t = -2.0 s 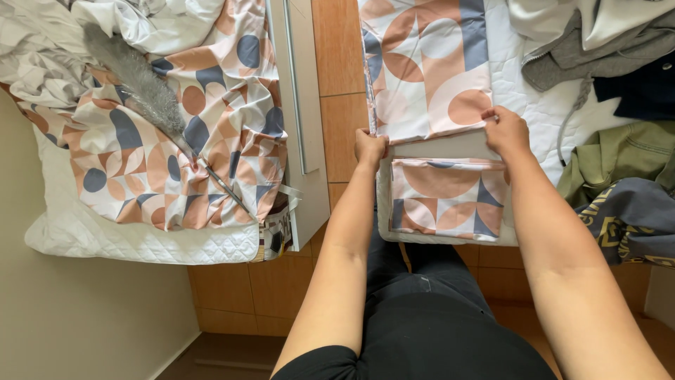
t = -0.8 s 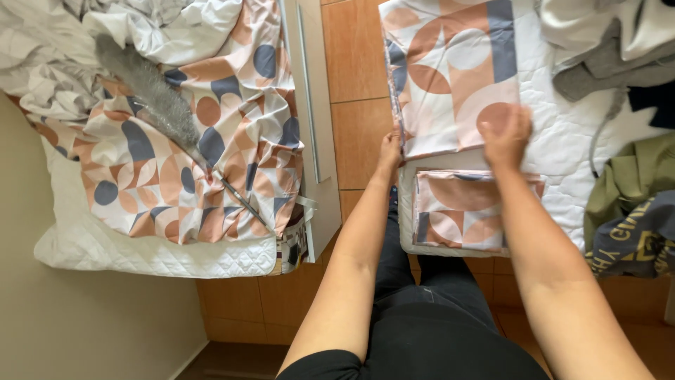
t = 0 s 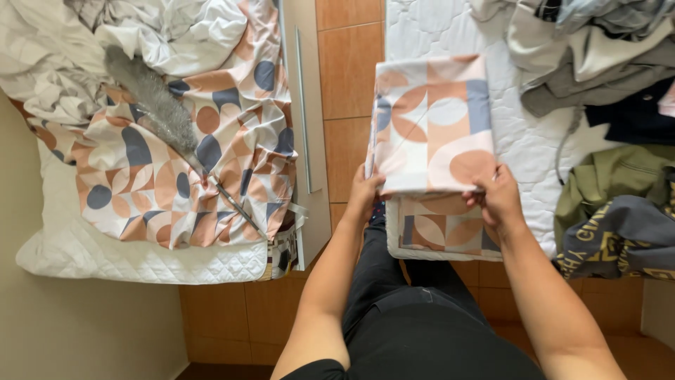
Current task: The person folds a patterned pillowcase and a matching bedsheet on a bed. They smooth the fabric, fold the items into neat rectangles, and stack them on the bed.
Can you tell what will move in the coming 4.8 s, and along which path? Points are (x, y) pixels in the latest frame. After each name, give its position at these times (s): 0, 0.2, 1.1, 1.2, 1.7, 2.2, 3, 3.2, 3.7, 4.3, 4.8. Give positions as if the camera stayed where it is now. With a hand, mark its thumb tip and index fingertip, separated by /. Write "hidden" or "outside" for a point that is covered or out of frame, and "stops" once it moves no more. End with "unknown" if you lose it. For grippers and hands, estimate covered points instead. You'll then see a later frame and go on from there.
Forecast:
peach and blue geometric pillowcase: (432, 127) (426, 152) (438, 131) (455, 100) (515, 94) (503, 109) stops
left hand: (383, 177)/(378, 164) (377, 201)/(370, 181) (400, 123)/(401, 117) (408, 84)/(405, 65) (453, 162)/(441, 136) (386, 59)/(393, 55) outside outside outside outside outside
right hand: (477, 175)/(481, 164) (472, 200)/(477, 187) (485, 140)/(481, 133) (511, 94)/(509, 84) (555, 165)/(583, 160) (405, 69)/(421, 36) outside outside outside outside outside

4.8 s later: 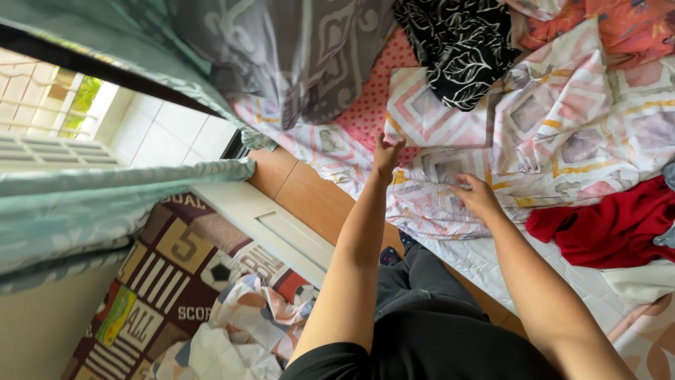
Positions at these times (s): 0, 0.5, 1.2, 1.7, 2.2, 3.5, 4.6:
folded pink diamond pillowcase: (438, 111) (446, 151) (287, 262) (240, 321) (218, 350) (453, 254) (484, 140)
left hand: (404, 140)/(386, 133) (415, 169)/(424, 169) (204, 276)/(242, 247) (221, 337)/(211, 326) (189, 368)/(180, 336) (453, 252)/(447, 229) (542, 28)/(540, 8)
right hand: (452, 188)/(454, 177) (458, 172)/(443, 178) (307, 283)/(299, 257) (240, 309)/(234, 288) (217, 352)/(195, 319) (497, 264)/(501, 246) (513, 149)/(552, 122)

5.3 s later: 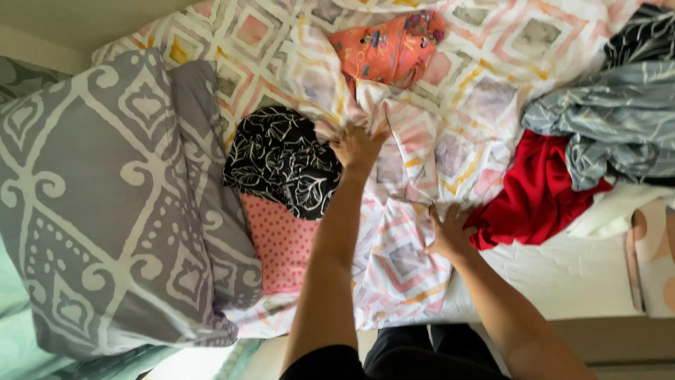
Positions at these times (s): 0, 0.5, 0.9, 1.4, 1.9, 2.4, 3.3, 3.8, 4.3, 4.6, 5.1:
folded pink diamond pillowcase: (406, 253) (422, 247) (625, 324) outside outside outside outside outside outside outside outside
pink diamond pillowcase: (322, 90) (369, 199) (549, 361) outside outside outside (637, 190) stops
crumpled pink diamond pillowcase: (401, 148) (381, 202) (469, 270) (659, 353) outside outside outside stops
left hand: (386, 134)/(363, 124) (379, 225)/(369, 226) (460, 270)/(461, 271) (655, 378)/(654, 369) outside outside (673, 303)/(646, 300) outside/(649, 308) outside outside outside
right hand: (424, 252)/(432, 204) (456, 269)/(458, 253) (663, 360)/outside outside outside outside outside outside outside outside outside

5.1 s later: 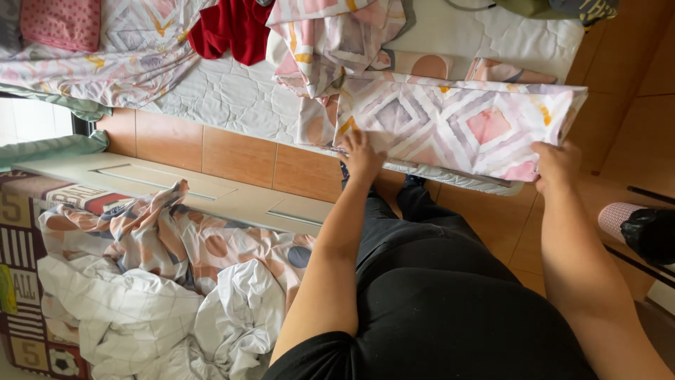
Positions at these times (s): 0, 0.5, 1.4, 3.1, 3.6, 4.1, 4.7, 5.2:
folded pink diamond pillowcase: (454, 125) (381, 114) (377, 118) (413, 106) stops
pink diamond pillowcase: (335, 30) (335, 30) (335, 30) outside outside outside (478, 18) (448, 63)
left hand: (378, 151)/(362, 131) (387, 147)/(389, 143) (371, 138)/(375, 132) outside outside outside outside (360, 33)/(371, 15)
right hand: (534, 144)/(541, 135) (387, 148)/(386, 134) (401, 150)/(400, 148) (387, 11)/outside unknown

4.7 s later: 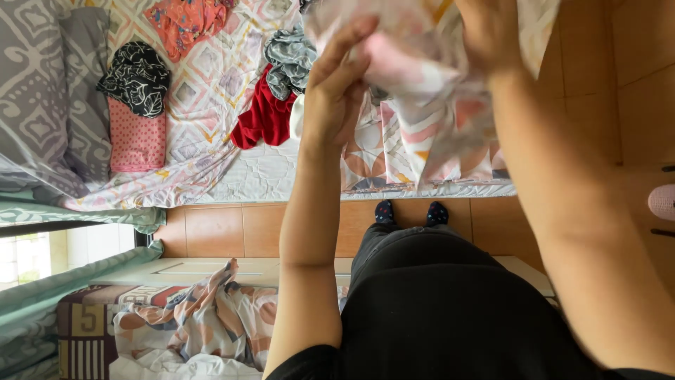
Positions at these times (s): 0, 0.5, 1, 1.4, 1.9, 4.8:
pink diamond pillowcase: (432, 74) (427, 113) (393, 2) (429, 77) (433, 91) (489, 38)
left hand: (362, 60)/(366, 23) (350, 106)/(355, 93) (199, 12)/outside (289, 144)/(295, 143) (320, 115)/(331, 116) (309, 94)/(309, 91)
right hand: (430, 70)/(441, 70) (469, 135)/(477, 133) (644, 20)/(651, 5) (585, 155)/(578, 148) (529, 111)/(534, 108) outside

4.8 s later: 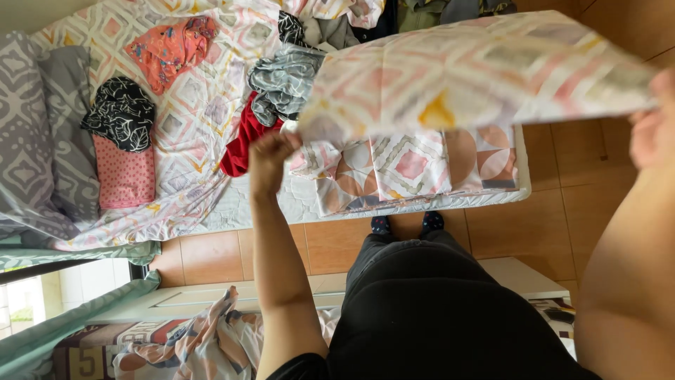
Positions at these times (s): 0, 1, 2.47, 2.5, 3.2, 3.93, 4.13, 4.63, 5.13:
pink diamond pillowcase: (464, 76) (430, 154) (479, 159) (470, 166) (466, 203) (472, 195) (484, 142) (493, 159) (442, 178)
left hand: (295, 142)/(295, 138) (355, 212)/(343, 198) (346, 215)/(342, 208) (347, 225)/(344, 219) (367, 247)/(379, 245) (384, 217)/(377, 216) (362, 142)/(350, 147) (347, 239)/(341, 228) (363, 221)/(363, 215)
right hand: (661, 84)/(659, 80) (493, 199)/(503, 182) (642, 200)/(633, 198) (620, 212)/(613, 206) (557, 274)/(559, 250) (626, 204)/(621, 200) (647, 120)/(648, 113) (634, 218)/(635, 205) (541, 203)/(534, 198)

